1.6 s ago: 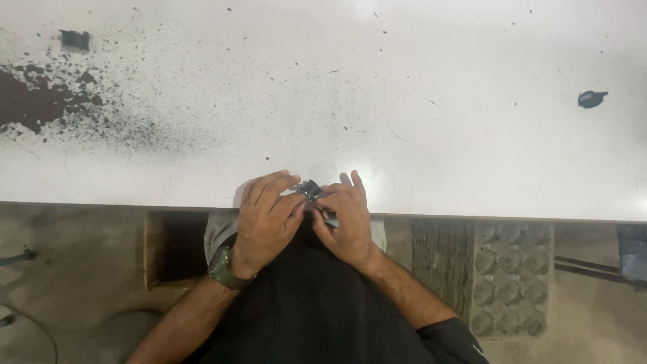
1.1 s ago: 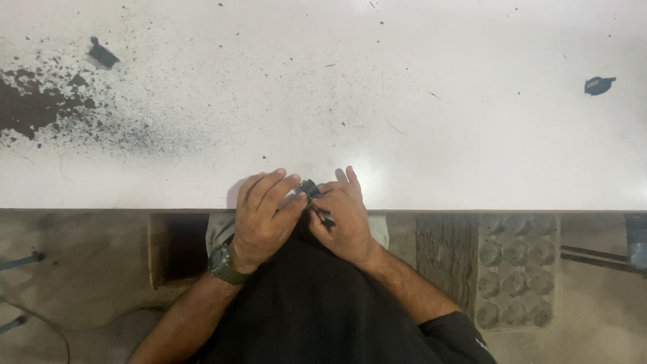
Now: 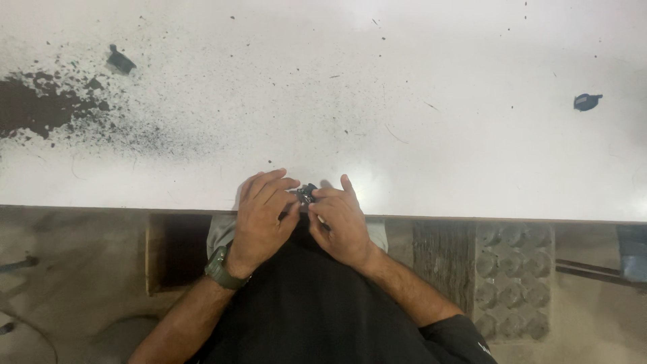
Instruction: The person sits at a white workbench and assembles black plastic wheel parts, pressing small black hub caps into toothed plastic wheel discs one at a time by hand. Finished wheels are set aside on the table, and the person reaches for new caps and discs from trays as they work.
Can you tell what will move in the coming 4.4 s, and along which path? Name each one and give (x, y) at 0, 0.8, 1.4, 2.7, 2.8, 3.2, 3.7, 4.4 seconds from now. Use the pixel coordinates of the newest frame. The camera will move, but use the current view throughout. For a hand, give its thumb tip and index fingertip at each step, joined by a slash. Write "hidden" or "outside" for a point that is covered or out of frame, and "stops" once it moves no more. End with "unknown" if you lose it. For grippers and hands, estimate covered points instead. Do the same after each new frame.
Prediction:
small black plastic spool part: (307, 193) (310, 200) (310, 203) (339, 176) (363, 155) (420, 124) stops
small black plastic spool part: (121, 63) (121, 63) (121, 63) (121, 63) (121, 63) (156, 75) (290, 202) (301, 198)
small blade hand tool: (320, 217) (324, 185) (323, 188) (346, 191) (376, 173) (368, 180) (320, 177) (324, 183)
left hand: (297, 204)/(297, 197) (301, 203)/(300, 195) (302, 204)/(300, 195) (296, 189)/(291, 193) (236, 134)/(217, 132) (179, 68)/(160, 60) (303, 213)/(292, 170) (297, 218)/(296, 211)
right hand: (312, 212)/(314, 209) (312, 213)/(316, 192) (314, 215)/(318, 195) (342, 190)/(343, 182) (374, 177)/(377, 167) (368, 182)/(373, 173) (309, 216)/(307, 186) (303, 209)/(313, 195)

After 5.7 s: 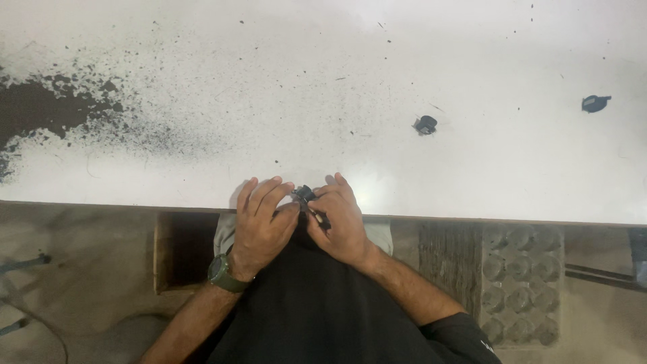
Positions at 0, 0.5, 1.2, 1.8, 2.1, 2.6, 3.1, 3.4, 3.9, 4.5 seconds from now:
small black plastic spool part: (304, 193) (305, 194) (302, 195) (301, 195) (303, 195) (304, 197) (305, 203) (303, 205) (311, 200) (344, 173)
small blade hand tool: (317, 216) (317, 216) (316, 220) (313, 218) (315, 189) (321, 184) (314, 188) (318, 188) (323, 225) (350, 198)
left hand: (296, 207)/(294, 207) (294, 206)/(293, 202) (294, 206)/(295, 200) (291, 209)/(294, 203) (294, 206)/(284, 191) (287, 205)/(287, 201) (296, 210)/(295, 206) (288, 207)/(288, 200) (300, 209)/(294, 206) (298, 209)/(295, 209)
right hand: (310, 216)/(312, 205) (311, 215)/(313, 207) (310, 213)/(309, 210) (308, 210)/(305, 209) (317, 204)/(315, 187) (307, 211)/(313, 191) (305, 217)/(308, 195) (307, 218)/(309, 194) (317, 222)/(318, 212) (344, 192)/(344, 185)

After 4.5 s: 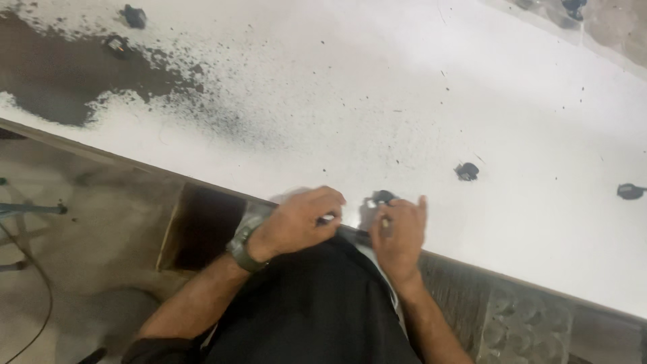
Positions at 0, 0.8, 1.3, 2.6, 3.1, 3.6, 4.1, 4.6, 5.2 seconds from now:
small black plastic spool part: (382, 197) (485, 189) stops
small black plastic spool part: (117, 45) hidden hidden (358, 210) stops
small black plastic spool part: (133, 16) (262, 86) (368, 162) (362, 156) stops
small blade hand tool: (384, 221) (425, 200) (432, 207) (381, 201) (369, 237) (368, 234) (367, 236) (364, 239) (381, 200)
left hand: (337, 218)/(333, 218) (291, 105)/(286, 77) (368, 178)/(384, 143) (351, 219)/(361, 208) (353, 219)/(356, 210) (350, 215)/(353, 212) (351, 216)/(353, 209) (350, 217)/(353, 211) (345, 212)/(350, 192)
right hand: (379, 214)/(383, 207) (424, 205)/(431, 199) (429, 206)/(436, 199) (356, 220)/(373, 203) (361, 235)/(371, 225) (360, 231)/(369, 222) (360, 232)/(366, 224) (358, 230)/(362, 226) (362, 225)/(375, 204)

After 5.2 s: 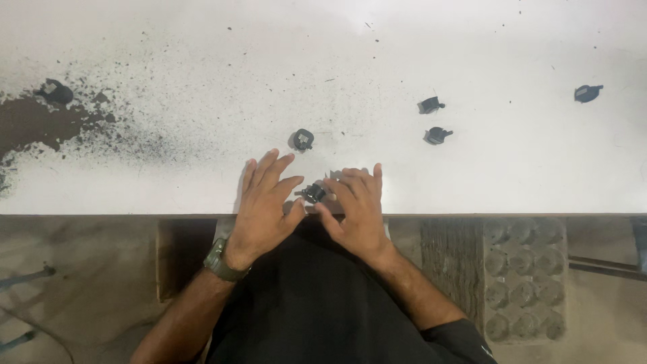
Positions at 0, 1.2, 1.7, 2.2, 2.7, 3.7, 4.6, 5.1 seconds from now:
small black plastic spool part: (314, 192) (313, 199) (310, 203) (315, 198) (316, 201) (358, 154) stops
small black plastic spool part: (302, 140) (302, 140) (302, 140) (302, 140) (302, 140) (312, 192) (314, 192) (305, 194)
small blade hand tool: (333, 179) (328, 186) (326, 188) (336, 212) (327, 224) (331, 180) (327, 177) (318, 177)
left hand: (299, 202)/(298, 180) (304, 203)/(302, 199) (299, 201)/(296, 199) (301, 205)/(299, 201) (303, 207)/(302, 202) (322, 206)/(306, 185) (307, 207)/(308, 196) (273, 230)/(271, 216)
right hand: (322, 208)/(327, 185) (312, 212)/(318, 192) (314, 216)/(317, 195) (329, 210)/(330, 200) (319, 221)/(320, 213) (319, 211)/(325, 186) (313, 208)/(319, 184) (305, 208)/(314, 189)

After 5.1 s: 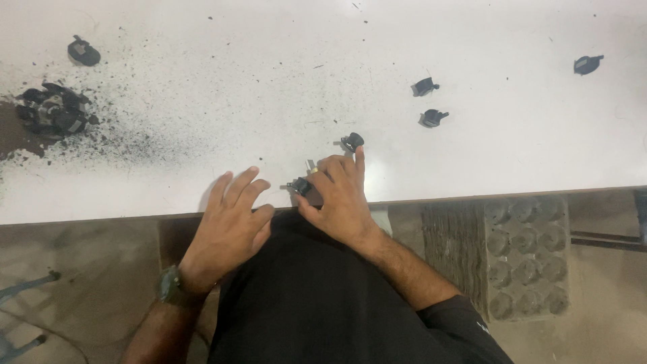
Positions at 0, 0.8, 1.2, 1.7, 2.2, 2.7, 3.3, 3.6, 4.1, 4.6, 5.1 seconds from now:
small blade hand tool: (312, 169) (324, 207) (320, 207) (317, 210) (317, 217) (317, 217) (316, 188) (316, 174) (311, 168) (316, 173) (313, 179)
left hand: (269, 225)/(266, 211) (300, 204)/(293, 195) (292, 200)/(290, 193) (296, 196)/(293, 190) (289, 199)/(289, 194) (292, 202)/(291, 196) (289, 202)/(280, 186) (287, 199)/(283, 190) (282, 192)/(280, 184) (281, 199)/(281, 196) (284, 194)/(281, 190)
right hand: (300, 201)/(308, 181) (317, 205)/(316, 199) (314, 205)/(312, 198) (311, 207)/(311, 200) (310, 211)/(308, 206) (310, 206)/(307, 204) (315, 206)/(308, 203) (307, 197)/(310, 180) (302, 195)/(304, 174) (304, 203)/(311, 185) (306, 210)/(308, 188)

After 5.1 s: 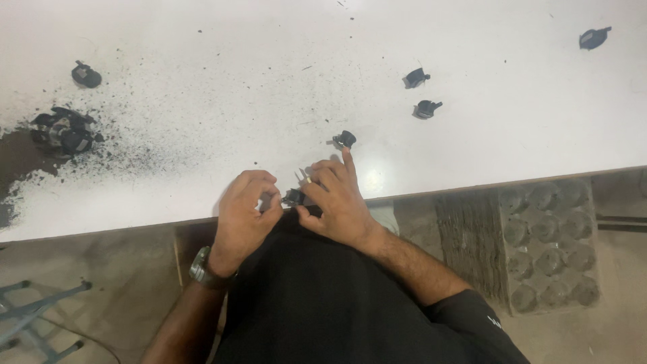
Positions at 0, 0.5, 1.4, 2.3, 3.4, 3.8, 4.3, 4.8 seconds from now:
small black plastic spool part: (293, 198) (296, 196) (305, 193) (383, 89) stops
small black plastic spool part: (86, 76) (86, 76) (86, 76) (277, 160) (300, 184) stops
small blade hand tool: (306, 179) (309, 178) (317, 217) (322, 170) (316, 209) stops
left hand: (277, 196)/(273, 192) (280, 203)/(274, 201) (292, 210)/(289, 209) (284, 174)/(271, 160) (290, 199)/(287, 192) (292, 200)/(290, 196) (289, 196)/(285, 189) (286, 197)/(285, 191)
right hand: (302, 210)/(302, 188) (303, 210)/(304, 189) (308, 210)/(304, 205) (317, 198)/(315, 175) (310, 207)/(311, 196) (308, 204)/(306, 194) (308, 205)/(307, 196) (305, 202)/(302, 200)

